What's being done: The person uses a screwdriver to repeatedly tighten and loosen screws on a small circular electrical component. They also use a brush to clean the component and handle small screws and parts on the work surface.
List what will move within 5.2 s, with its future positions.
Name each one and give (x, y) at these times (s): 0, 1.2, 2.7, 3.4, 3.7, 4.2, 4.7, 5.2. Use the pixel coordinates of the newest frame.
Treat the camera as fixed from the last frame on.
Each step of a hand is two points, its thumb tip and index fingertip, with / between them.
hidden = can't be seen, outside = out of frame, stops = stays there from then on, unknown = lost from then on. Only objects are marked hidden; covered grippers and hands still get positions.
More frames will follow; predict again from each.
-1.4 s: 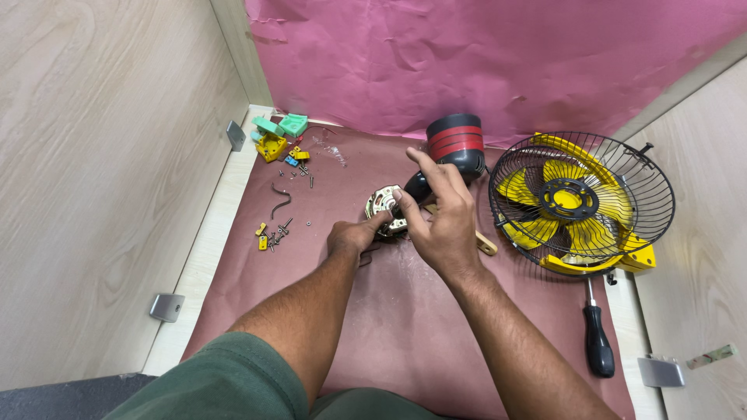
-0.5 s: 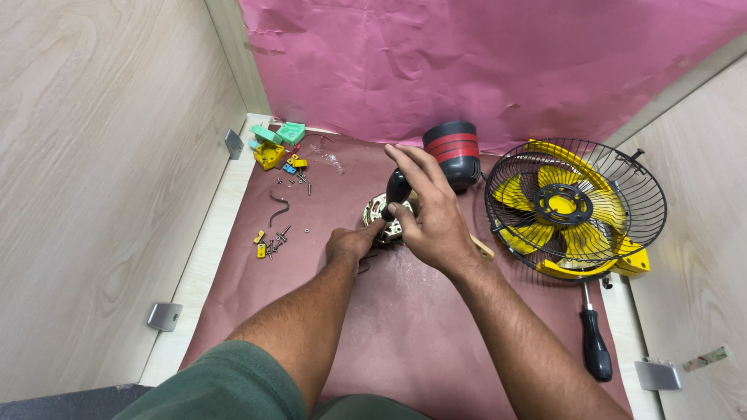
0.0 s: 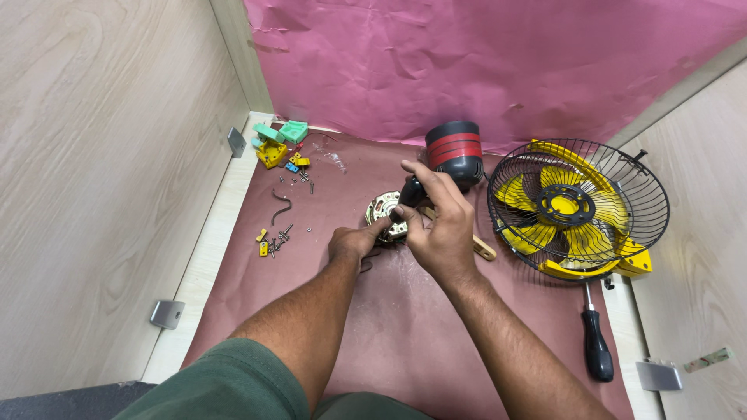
black-handled screwdriver: (407, 198) (400, 195) (384, 196) (399, 196) (402, 196) (410, 199) (405, 199) (411, 205)
left hand: (390, 223)/(375, 238) (385, 221)/(387, 228) (381, 215)/(375, 208) (387, 222)/(375, 205) (389, 222)/(374, 205) (391, 220)/(371, 207) (388, 222)/(365, 209) (390, 221)/(364, 211)
right hand: (399, 208)/(404, 162) (391, 201)/(390, 172) (371, 202)/(373, 165) (385, 200)/(395, 169) (398, 198)/(400, 159) (407, 206)/(400, 173) (396, 202)/(402, 173) (411, 215)/(401, 189)

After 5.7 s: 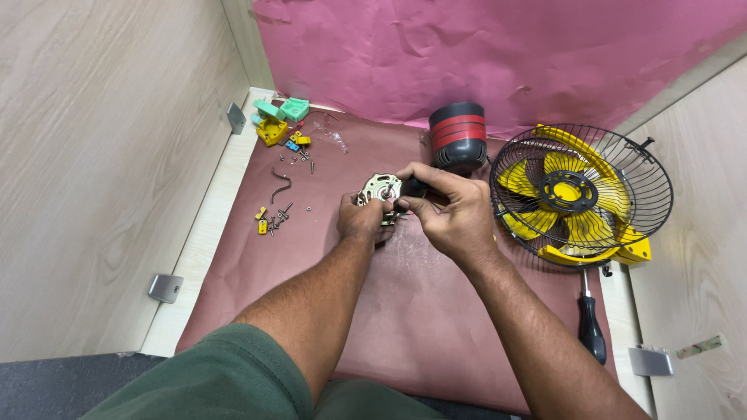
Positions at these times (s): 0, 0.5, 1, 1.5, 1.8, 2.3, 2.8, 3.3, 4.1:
black-handled screwdriver: (410, 192) (423, 183) (427, 183) (415, 196) (389, 244) (377, 258) (379, 259) (382, 259) (404, 259)
left hand: (389, 210)/(365, 196) (391, 201)/(362, 198) (374, 202)/(360, 204) (297, 187)/(292, 185) (282, 211)/(281, 201) (293, 230)/(283, 216) (288, 216)/(281, 214) (355, 199)/(351, 201) (361, 207)/(357, 204)
right hand: (400, 199)/(402, 171) (413, 184)/(425, 150) (426, 187)/(449, 143) (416, 205)/(443, 170) (395, 264)/(419, 253) (392, 283)/(408, 272) (390, 284)/(411, 274) (390, 285)/(411, 274) (414, 283)/(433, 274)

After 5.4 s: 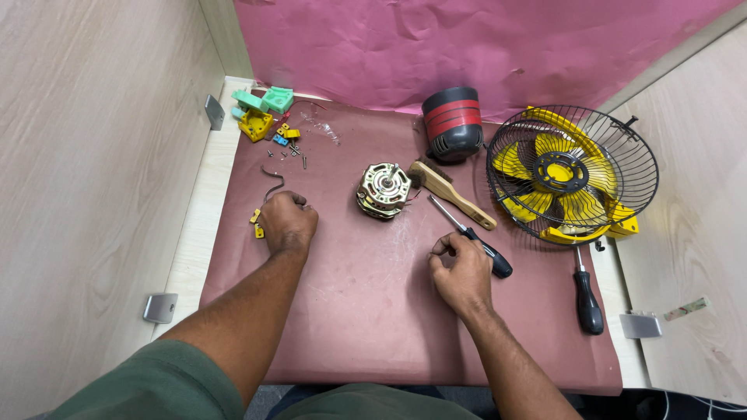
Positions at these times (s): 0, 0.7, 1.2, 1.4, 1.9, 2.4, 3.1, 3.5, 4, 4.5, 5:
black-handled screwdriver: (476, 240) (476, 240) (476, 240) (476, 240) (476, 240) (476, 240) (468, 237) (464, 226) (460, 185) (415, 168) (409, 170)
left hand: (306, 210)/(301, 202) (350, 202)/(352, 205) (352, 202)/(357, 200) (351, 199)/(357, 200) (353, 181)/(364, 189) (366, 181)/(361, 195) (376, 189)/(366, 202) (373, 190)/(366, 204) (371, 191)/(364, 205) (371, 194)/(364, 214) (372, 194)/(365, 215)
right hand: (433, 257)/(439, 252) (407, 241)/(407, 232) (375, 245)/(366, 193) (375, 248)/(367, 193) (371, 245)/(368, 194) (367, 254)/(368, 210) (473, 265)/(479, 234) (468, 243)/(474, 224) (462, 179)/(500, 136) (412, 174)/(431, 121) (404, 177)/(420, 125)

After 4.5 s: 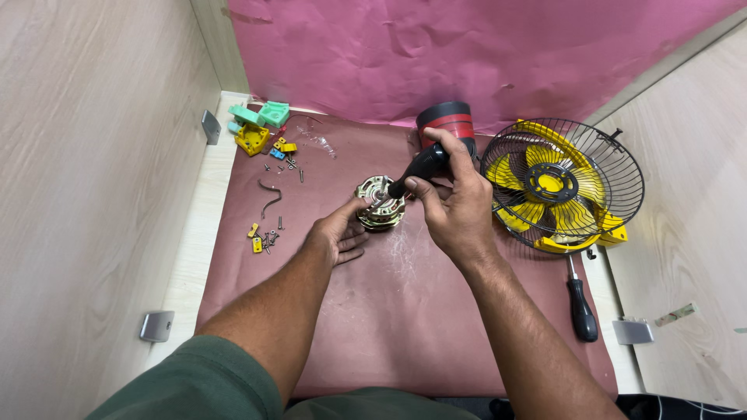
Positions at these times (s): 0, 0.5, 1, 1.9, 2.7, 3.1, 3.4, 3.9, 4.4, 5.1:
black-handled screwdriver: (413, 174) (408, 176) (405, 178) (395, 177) (376, 181) (367, 190) (378, 183) stops
right hand: (410, 181)/(428, 130) (402, 184)/(418, 134) (400, 188)/(412, 139) (384, 176)/(396, 147) (376, 193)/(368, 152) (364, 204)/(348, 165) (365, 188)/(368, 153) (367, 188)/(367, 147) (366, 186)/(370, 157) (374, 195)/(362, 141)

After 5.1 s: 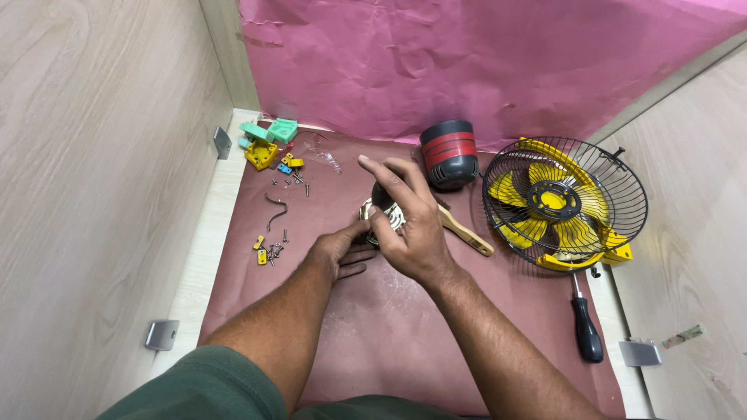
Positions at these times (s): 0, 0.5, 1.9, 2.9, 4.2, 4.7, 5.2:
right hand: (376, 212)/(365, 161) (373, 203)/(374, 163) (386, 200)/(376, 159) (384, 194)/(383, 155) (368, 206)/(374, 169) (380, 201)/(387, 168) (382, 202)/(392, 169)

